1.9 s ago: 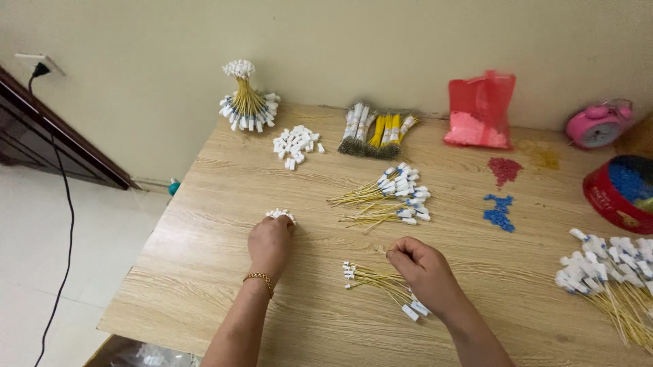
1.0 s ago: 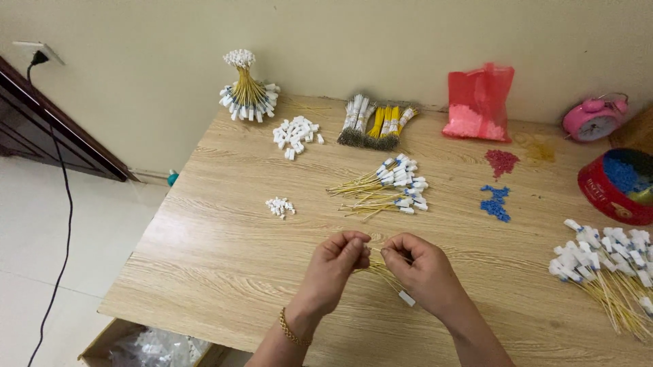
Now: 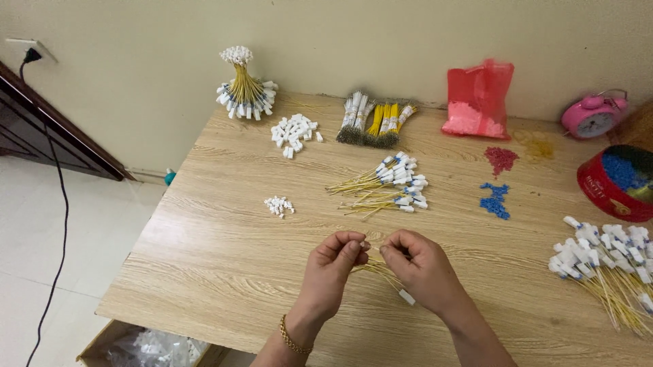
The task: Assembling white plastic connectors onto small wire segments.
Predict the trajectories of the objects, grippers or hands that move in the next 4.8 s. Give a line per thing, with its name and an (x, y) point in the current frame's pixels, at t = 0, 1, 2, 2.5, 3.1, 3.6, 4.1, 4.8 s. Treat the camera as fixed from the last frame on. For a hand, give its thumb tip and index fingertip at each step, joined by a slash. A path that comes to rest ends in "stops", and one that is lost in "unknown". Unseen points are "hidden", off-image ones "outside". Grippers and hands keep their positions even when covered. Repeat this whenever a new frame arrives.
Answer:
yellow wire with white and blue plug: hidden hidden (384, 212) (400, 230) (399, 237) (386, 249) (393, 247) (392, 248)
left hand: (355, 243)/(362, 239) (364, 249)/(373, 246) (367, 232)/(363, 216) (400, 233)/(401, 233) (375, 246)/(376, 253) (379, 251)/(376, 255) (370, 247)/(373, 246) (284, 223)/(277, 221)
right hand: (384, 251)/(386, 256) (383, 254)/(386, 257) (408, 220)/(409, 202) (417, 237)/(422, 212) (442, 244)/(433, 229) (387, 254)/(388, 245) (390, 249)/(389, 247) (382, 251)/(385, 249)

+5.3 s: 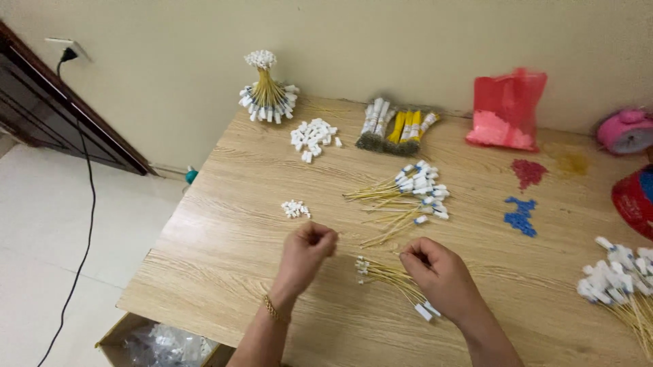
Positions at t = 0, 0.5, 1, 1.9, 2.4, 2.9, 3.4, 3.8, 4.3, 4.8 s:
yellow wire with white and blue plug: (414, 259) (425, 264) (426, 265) (429, 266) (426, 266) (426, 265) (425, 265) (416, 264) (408, 263) hidden
small white plastic connector: (336, 236) (392, 252) (396, 256) (400, 257) (399, 258) (399, 259) (399, 259) (394, 259) hidden hidden
left hand: (333, 237)/(333, 238) (387, 252)/(395, 247) (389, 257)/(396, 251) (393, 260)/(398, 253) (392, 259)/(398, 255) (391, 258)/(398, 254) (391, 261)/(397, 257) (387, 260)/(392, 257) (382, 259)/(387, 256) (369, 260)/(372, 252)
right hand: (404, 258)/(406, 261) (412, 261)/(412, 264) (414, 263)/(414, 267) (415, 264)/(418, 264) (413, 263)/(412, 264) (412, 263)/(411, 266) (411, 261)/(411, 266) (404, 262)/(404, 263) (392, 259)/(396, 262) (419, 223)/(419, 213)

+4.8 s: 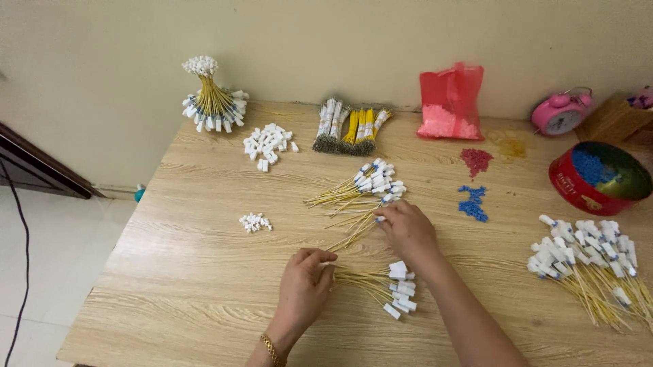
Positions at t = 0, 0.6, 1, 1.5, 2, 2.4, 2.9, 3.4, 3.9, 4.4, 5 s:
yellow wire with white and blue plug: (362, 229) (381, 253) (371, 258) (361, 265) (353, 268) (363, 252) (367, 252) (376, 265) (381, 268) (380, 270) (371, 264)
left hand: (330, 269)/(332, 260) (379, 257)/(376, 250) (346, 263)/(345, 262) (339, 262)/(341, 258) (339, 267)/(338, 265) (278, 232)/(266, 230) (297, 237)/(298, 235) (341, 258)/(348, 251) stops
right hand: (378, 222)/(377, 213) (397, 257)/(398, 241) (396, 260)/(398, 241) (358, 264)/(358, 258) (357, 268)/(358, 261) (355, 254)/(359, 256) (357, 252)/(357, 254) (363, 263)/(362, 264) (366, 266)/(367, 265) (365, 268)/(369, 268) (356, 260)/(355, 263)

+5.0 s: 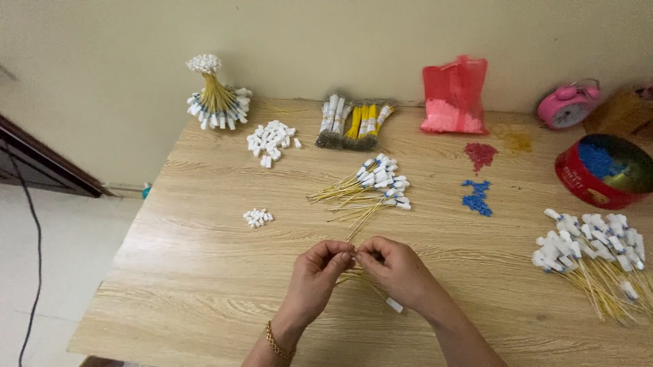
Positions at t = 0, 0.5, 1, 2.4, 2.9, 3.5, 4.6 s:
yellow wire with white and blue plug: (365, 220) (364, 217) (375, 217) (363, 251) (369, 251) (373, 248) (380, 252)
left hand: (346, 255)/(351, 251) (337, 254)/(336, 249) (379, 232)/(371, 216) (345, 249)/(349, 252) (338, 247)/(346, 245) (288, 227)/(284, 217) (343, 250)/(352, 247)
right hand: (360, 254)/(359, 257) (384, 202)/(379, 191) (388, 227)/(384, 210) (357, 251)/(359, 248) (361, 251)/(362, 251) (361, 250)/(363, 250) (366, 252)/(367, 258)

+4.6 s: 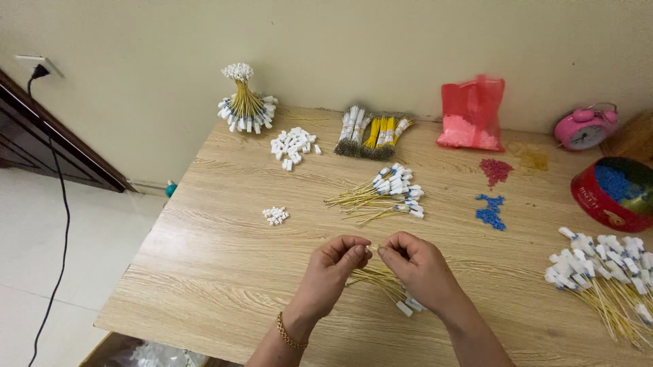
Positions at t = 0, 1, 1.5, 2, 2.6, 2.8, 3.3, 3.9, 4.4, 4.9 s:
yellow wire with white and blue plug: (384, 213) (384, 213) (384, 213) (384, 213) (384, 213) (384, 213) (384, 213) (384, 213) (387, 212) (408, 241)
left hand: (360, 248)/(368, 246) (360, 248)/(368, 246) (358, 248)/(367, 247) (360, 250)/(368, 247) (363, 252)/(370, 249) (363, 253)/(369, 251) (358, 250)/(364, 247) (353, 258)/(354, 255) (358, 254)/(358, 245) (400, 251)/(401, 246)
right hand: (382, 252)/(383, 258) (384, 253)/(385, 257) (383, 255)/(385, 260) (381, 256)/(385, 261) (381, 255)/(384, 260) (380, 255)/(382, 261) (373, 253)/(375, 259) (390, 236)/(393, 236) (411, 221)/(417, 212) (429, 253)/(434, 244)

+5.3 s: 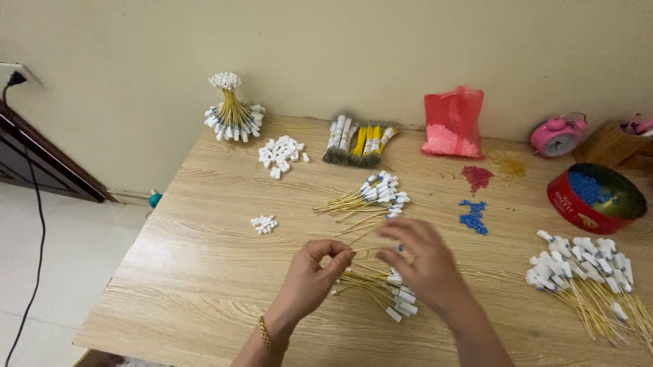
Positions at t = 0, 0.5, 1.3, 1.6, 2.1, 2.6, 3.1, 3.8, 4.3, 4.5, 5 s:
yellow wire with white and blue plug: (369, 251) (360, 254) (369, 248) (366, 244) (375, 252) (382, 257) (379, 260) (383, 259) (379, 257) (378, 257) hidden
small white plastic connector: hidden hidden hidden hidden (325, 236) (349, 250) (351, 255) (354, 255) (355, 256) hidden hidden
left hand: (349, 256)/(348, 257) (351, 257)/(352, 257) (291, 231)/(285, 219) (276, 227)/(272, 223) (319, 242)/(323, 236) (342, 252)/(351, 248) (343, 250)/(354, 251) (345, 252)/(354, 249) (347, 255)/(355, 251) (350, 258)/(357, 254) (336, 257)/(337, 253)
right hand: (379, 254)/(382, 230) (363, 255)/(361, 254) (364, 253)/(365, 253) (361, 250)/(360, 252) (364, 252)/(364, 256) (368, 253)/(370, 262) (368, 258)/(371, 262) (367, 258)/(373, 262) (364, 258)/(367, 262) (361, 257)/(366, 260) (400, 225)/(409, 213)

